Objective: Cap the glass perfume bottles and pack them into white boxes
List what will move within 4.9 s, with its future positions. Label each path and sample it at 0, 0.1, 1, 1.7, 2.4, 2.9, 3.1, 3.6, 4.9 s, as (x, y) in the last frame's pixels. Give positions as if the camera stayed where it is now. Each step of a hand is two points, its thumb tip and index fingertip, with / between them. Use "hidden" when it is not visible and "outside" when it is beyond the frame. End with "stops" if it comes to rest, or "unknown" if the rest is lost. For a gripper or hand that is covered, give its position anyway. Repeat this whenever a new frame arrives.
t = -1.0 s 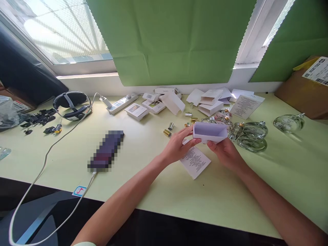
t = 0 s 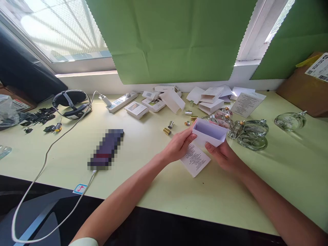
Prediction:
lavender-white cardboard box insert: (210, 133) (210, 132) (208, 124) (215, 111) (215, 109) (216, 113) (218, 116) (212, 119) (210, 124)
white perfume box with printed text: (195, 160) (195, 160) (193, 157) (189, 137) (195, 137) (196, 139) (196, 140) (196, 141) (201, 147)
left hand: (197, 138)/(203, 135) (197, 137)/(203, 130) (179, 154)/(174, 149) (177, 131)/(179, 130) (190, 137)/(192, 126) (190, 137)/(189, 125) (191, 137)/(189, 123) (191, 137)/(188, 124) (195, 143)/(195, 130)
right hand: (207, 144)/(209, 123) (206, 144)/(209, 123) (215, 133)/(211, 125) (220, 123)/(217, 111) (214, 126)/(214, 115) (216, 128)/(215, 120) (217, 131)/(218, 119) (215, 132)/(219, 114) (215, 138)/(214, 118)

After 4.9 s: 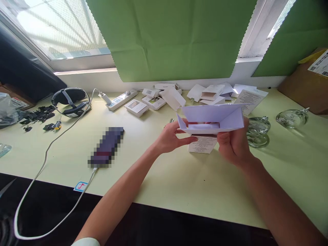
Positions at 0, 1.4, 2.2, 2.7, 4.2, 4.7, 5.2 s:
lavender-white cardboard box insert: (212, 120) (203, 109) (199, 108) (202, 109) (199, 114) (198, 115) (201, 125)
white perfume box with printed text: (203, 143) (199, 138) (198, 137) (196, 138) (193, 134) (193, 134) (192, 136)
left hand: (196, 140)/(196, 127) (193, 130)/(191, 119) (188, 124)/(191, 116) (188, 124)/(190, 114) (184, 123)/(188, 113) (180, 120)/(187, 115) (177, 118)/(187, 119)
right hand: (217, 134)/(216, 114) (213, 118)/(210, 108) (212, 119)/(207, 106) (210, 120)/(207, 114) (208, 122)/(208, 118) (206, 125)/(208, 121) (222, 123)/(204, 126)

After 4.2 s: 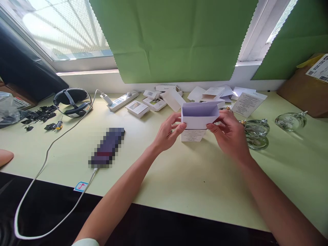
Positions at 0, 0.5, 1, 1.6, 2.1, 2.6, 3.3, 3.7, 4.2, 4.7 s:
lavender-white cardboard box insert: (199, 116) (198, 117) (201, 127) (196, 126) (194, 125) (193, 125) (193, 125) (193, 125) stops
white perfume box with printed text: (193, 135) (193, 136) (192, 138) (192, 138) (192, 137) (192, 137) (191, 138) (192, 138) (194, 142) (193, 143)
left hand: (184, 125)/(188, 115) (181, 121)/(188, 116) (178, 120)/(187, 120) (182, 121)/(187, 120) (183, 123)/(186, 118) (183, 127)/(187, 116) (185, 129)/(188, 115) (187, 128)/(188, 117) (189, 129)/(190, 123) (189, 125)/(190, 121)
right hand: (208, 124)/(208, 120) (206, 127)/(208, 123) (222, 125)/(204, 128) (208, 123)/(208, 121) (205, 123)/(209, 116) (200, 127)/(205, 118) (197, 130)/(199, 121) (198, 128)/(199, 125) (201, 125)/(204, 130) (202, 126)/(203, 130)

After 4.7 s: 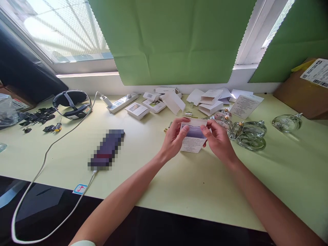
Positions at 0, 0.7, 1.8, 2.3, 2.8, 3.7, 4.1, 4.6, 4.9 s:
lavender-white cardboard box insert: (194, 129) (193, 129) (188, 133) (185, 131) (181, 136) (176, 128) (176, 129) (179, 128) (180, 128)
white perfume box with printed text: (192, 144) (192, 144) (188, 141) (188, 141) (182, 143) (180, 143) (180, 143) (183, 143) (183, 143)
left hand: (188, 127)/(190, 123) (187, 134)/(189, 123) (180, 127)/(181, 127) (184, 131)/(186, 129) (181, 127)/(180, 128) (176, 121)/(173, 120) (169, 117)/(170, 118) (174, 122)/(181, 121) (178, 126)/(183, 122)
right hand: (201, 128)/(202, 132) (200, 129)/(197, 128) (184, 145)/(185, 129) (189, 144)/(185, 137) (187, 148)/(182, 138) (187, 145)/(192, 124) (187, 144)/(188, 128) (188, 145)/(191, 130) (188, 145)/(191, 130)

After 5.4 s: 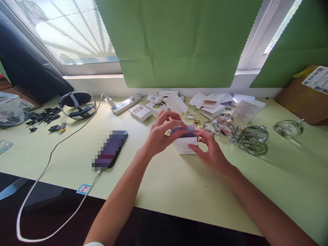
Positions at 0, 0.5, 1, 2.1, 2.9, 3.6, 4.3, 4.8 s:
lavender-white cardboard box insert: (184, 132) (185, 133) (185, 131) (153, 112) (158, 117) (164, 123) stops
white perfume box with printed text: (187, 146) (187, 146) (187, 145) (186, 146) (188, 149) (189, 162) (189, 162) (199, 151)
white cardboard insert with beige interior: hidden hidden hidden (182, 133) (185, 122) (193, 121) (202, 124) (217, 118)
left hand: (184, 131)/(187, 127) (184, 133)/(185, 131) (183, 129)/(187, 128) (142, 101)/(135, 102) (178, 117)/(174, 103) (191, 110)/(193, 99) (183, 127)/(181, 122) (195, 150)/(195, 140)
right hand: (191, 147)/(194, 134) (191, 147)/(195, 137) (191, 147)/(193, 134) (192, 148)/(197, 125) (191, 145)/(201, 119) (197, 148)/(192, 128) (207, 129)/(206, 114) (216, 130)/(228, 108)

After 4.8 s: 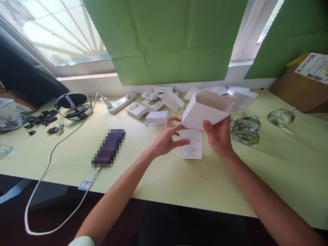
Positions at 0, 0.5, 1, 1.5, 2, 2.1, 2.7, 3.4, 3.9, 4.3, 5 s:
white perfume box with printed text: (191, 144) (194, 140) (194, 142) (194, 142) (194, 143) (193, 142) (189, 135) (189, 136) (188, 135) (188, 135) (186, 133)
white cardboard insert with beige interior: (208, 111) (214, 112) (202, 119) (192, 118) (191, 118) (189, 120) (188, 125) (189, 127) (188, 122) stops
left hand: (189, 143)/(189, 134) (190, 143)/(188, 124) (190, 142)/(187, 127) (191, 142)/(185, 130) (189, 139)/(187, 129) (185, 137)/(186, 129) (182, 135)/(183, 127) (182, 137)/(183, 126) (180, 133)/(180, 130) (180, 133)/(180, 130) (178, 131)/(179, 122)
right hand: (206, 122)/(218, 101) (212, 124)/(214, 109) (205, 131)/(204, 118) (198, 128)/(200, 121) (198, 127)/(198, 120) (198, 127)/(197, 121) (198, 133)/(192, 122) (198, 136)/(194, 125) (200, 130)/(197, 132) (199, 131)/(197, 126) (197, 130)/(195, 127)

